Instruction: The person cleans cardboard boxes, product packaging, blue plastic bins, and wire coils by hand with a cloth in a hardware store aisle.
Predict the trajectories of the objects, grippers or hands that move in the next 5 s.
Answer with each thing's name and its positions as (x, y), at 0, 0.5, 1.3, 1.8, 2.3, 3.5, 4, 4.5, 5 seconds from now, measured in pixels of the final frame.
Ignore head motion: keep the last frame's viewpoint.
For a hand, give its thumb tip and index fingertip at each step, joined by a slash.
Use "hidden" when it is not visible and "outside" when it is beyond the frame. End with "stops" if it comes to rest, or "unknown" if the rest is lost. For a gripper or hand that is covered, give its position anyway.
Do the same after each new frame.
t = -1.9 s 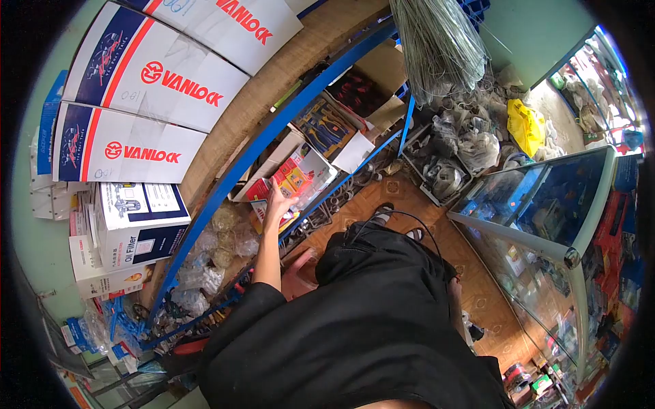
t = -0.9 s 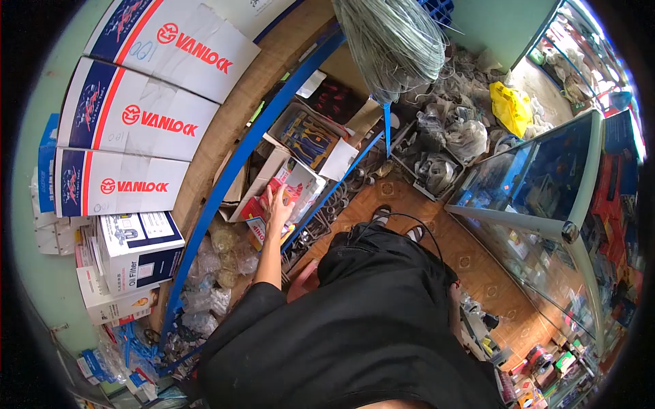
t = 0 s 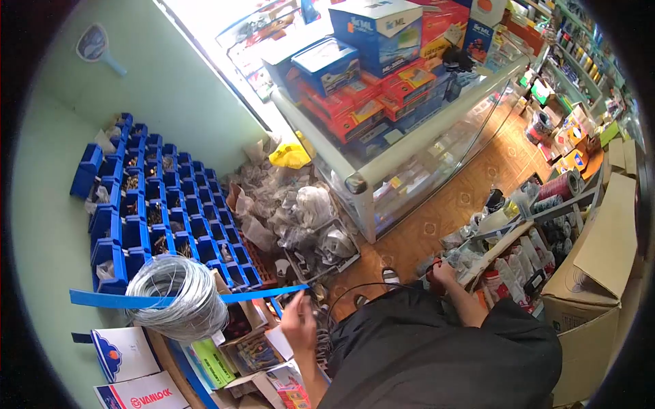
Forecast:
small blue product box: (326, 65) (324, 62) (470, 100) (468, 70) (472, 68) hidden hidden hidden hidden
blue and white ML carton: (377, 34) (377, 34) (377, 34) (377, 34) (377, 34) (470, 47) (460, 44) stops
small red and yellow product box: (410, 81) (410, 81) (410, 81) (410, 81) (410, 81) (410, 81) (414, 82) (412, 83) (351, 92)
left hand: (306, 302)/(302, 294) (339, 81)/(309, 55) (473, 127)/(465, 85) (473, 88)/(459, 62) (400, 37)/(372, 0) (484, 47)/(462, 9) (426, 100)/(415, 63) (414, 98)/(409, 78) (349, 82)/(361, 73)
right hand: (435, 263)/(439, 268) (445, 262)/(445, 270) (450, 263)/(450, 271) (451, 264)/(450, 271) (451, 265)/(449, 269) (449, 269)/(447, 274) (448, 269)/(445, 274) (447, 267)/(445, 272) (444, 265)/(440, 270)

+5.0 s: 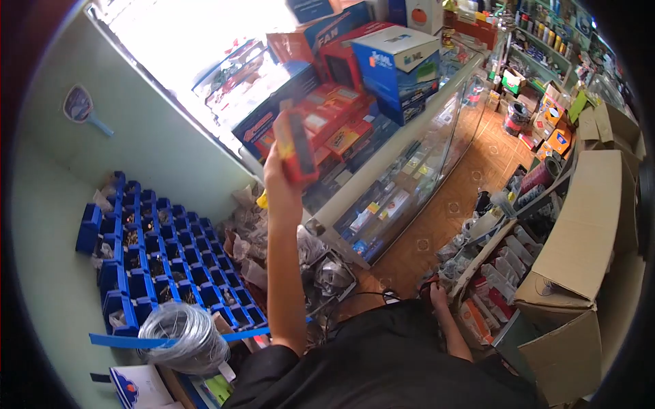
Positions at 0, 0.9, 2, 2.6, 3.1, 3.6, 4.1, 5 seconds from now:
small red and yellow product box: (295, 147) (271, 327) (266, 349) (252, 340) (292, 342) (263, 333) (293, 336) (266, 341)
orange and dark cloth: (429, 289) (277, 347) (248, 337) (265, 354) (259, 320) (269, 344) (263, 312) (269, 346)
left hand: (281, 147)/(294, 133) (241, 332)/(248, 318) (230, 348)/(232, 334) (225, 345)/(227, 335) (259, 345)/(269, 326) (237, 347)/(244, 326) (266, 345)/(275, 328) (237, 350)/(250, 329)
right hand: (432, 280)/(430, 285) (279, 357)/(275, 347) (244, 338)/(250, 333) (256, 350)/(263, 345) (254, 325)/(260, 319) (262, 342)/(265, 333) (257, 313)/(262, 311) (277, 364)/(276, 356)

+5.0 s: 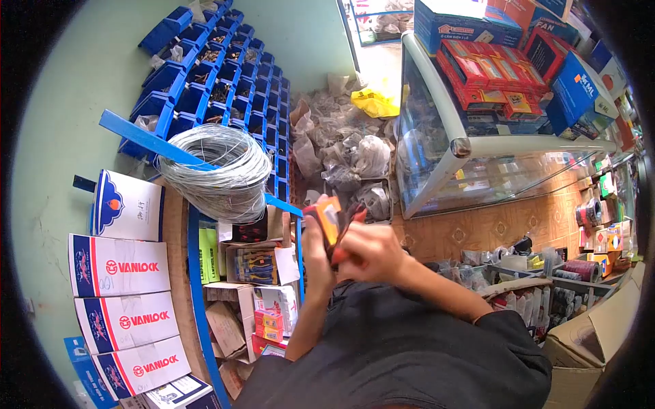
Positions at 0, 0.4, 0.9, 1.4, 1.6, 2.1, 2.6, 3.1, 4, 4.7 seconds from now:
small red and yellow product box: (326, 224) (319, 230) (345, 249) (326, 228) (350, 235) (340, 222) (367, 250) (336, 206) (344, 231) (311, 279)
orange and dark cloth: (347, 233) (357, 239) (355, 215) (359, 258) (372, 239) (356, 242) (363, 206) (372, 216) (366, 221) (356, 241)
left hand: (303, 217)/(330, 201) (283, 218)/(314, 201) (323, 227)/(335, 214) (297, 213)/(303, 199) (312, 216)/(336, 200) (315, 218)/(333, 196) (334, 219)/(352, 207) (321, 202)/(339, 189) (373, 247)/(348, 208) (328, 288)/(298, 271)
right hand: (340, 259)/(348, 249) (358, 255)/(360, 249) (347, 226)/(356, 217) (352, 264)/(358, 259) (361, 239)/(368, 234) (354, 242)/(363, 236) (355, 215)/(361, 210) (353, 241)/(363, 235) (357, 245)/(360, 229) (345, 228)/(354, 226)

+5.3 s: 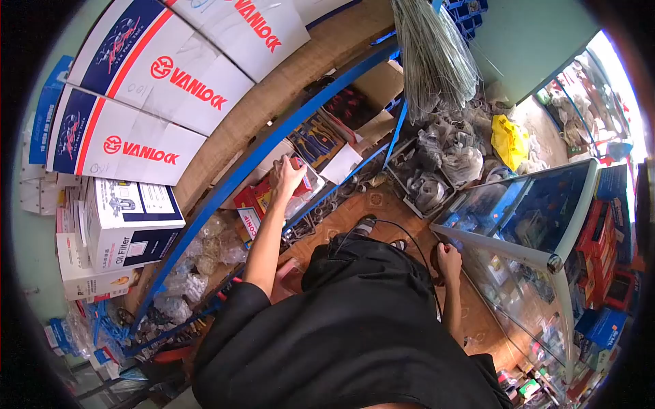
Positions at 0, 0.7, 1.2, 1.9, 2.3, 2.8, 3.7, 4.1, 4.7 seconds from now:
small red and yellow product box: (294, 168) (295, 177) (291, 162) (294, 179) (290, 183) stops
orange and dark cloth: (438, 258) (440, 272) (440, 271) (435, 273) (432, 279) (434, 285) hidden hidden hidden
left hand: (304, 166)/(285, 158) (297, 164)/(281, 155) (296, 165)/(277, 162) (301, 197)/(297, 159) (291, 202)/(291, 161) (290, 202)/(291, 162) (278, 211)/(270, 171) (281, 208)/(265, 173) (287, 206)/(274, 166)
right hand: (442, 243)/(444, 250) (445, 254)/(447, 260) (445, 255)/(446, 260) (440, 255)/(442, 262) (437, 263)/(439, 269) (438, 272)/(437, 279) (433, 277)/(436, 283) (429, 283)/(430, 288) (429, 286)/(430, 290)

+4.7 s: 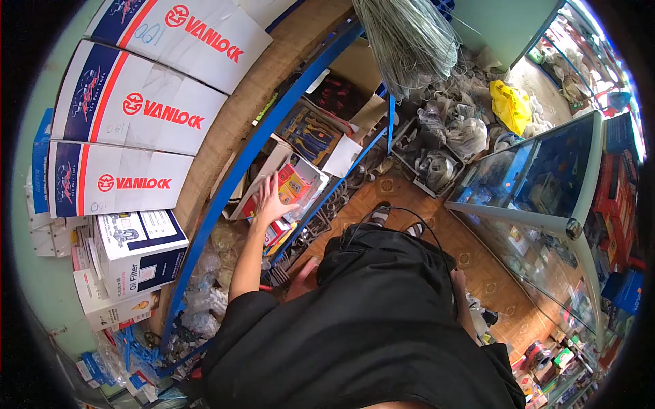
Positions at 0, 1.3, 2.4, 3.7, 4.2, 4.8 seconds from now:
small red and yellow product box: (292, 186) (433, 246) hidden hidden hidden hidden
small red and yellow product box: hidden (618, 269) (608, 281) (561, 230) (559, 273) (561, 250)
orange and dark cloth: hidden (456, 290) (460, 291) (546, 256) (562, 274) (564, 275)
left hand: (294, 207)/(274, 171) (543, 231)/(560, 227) (599, 288)/(615, 266) (562, 220)/(564, 215) (552, 278)/(561, 244) (560, 253)/(564, 234)
right hand: (450, 266)/(452, 271) (470, 287)/(461, 290) (473, 291)/(463, 291) (544, 254)/(545, 258) (569, 267)/(562, 267) (553, 275)/(558, 283)

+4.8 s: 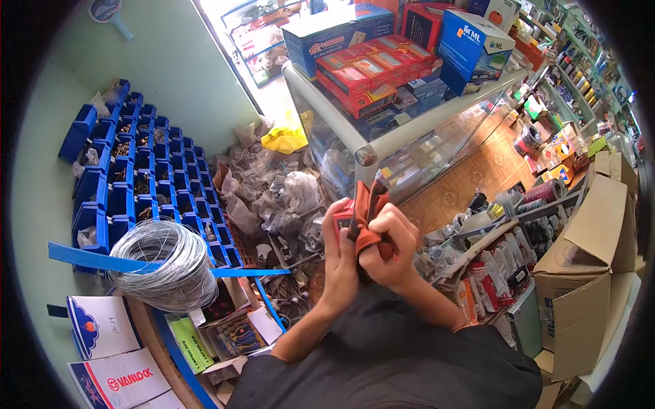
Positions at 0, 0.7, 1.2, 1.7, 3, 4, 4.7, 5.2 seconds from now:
small red and yellow product box: (343, 222) (343, 235) (361, 248) (365, 246) (364, 229) (320, 216) (327, 245) (328, 262)
orange and dark cloth: (368, 223) (364, 230) (380, 201) (382, 202) (381, 208) (345, 236) (353, 237) (336, 229)
left hand: (341, 228)/(339, 201) (337, 244)/(328, 219) (365, 255)/(356, 227) (390, 267)/(356, 219) (358, 230)/(353, 210) (306, 220)/(317, 195) (298, 232)/(327, 225) (302, 249)/(323, 239)
right hand: (361, 240)/(373, 234) (355, 216)/(359, 220) (387, 199)/(382, 202) (390, 186)/(381, 190) (374, 203)/(376, 206) (340, 252)/(346, 245) (348, 228)/(353, 223) (328, 220)/(331, 220)

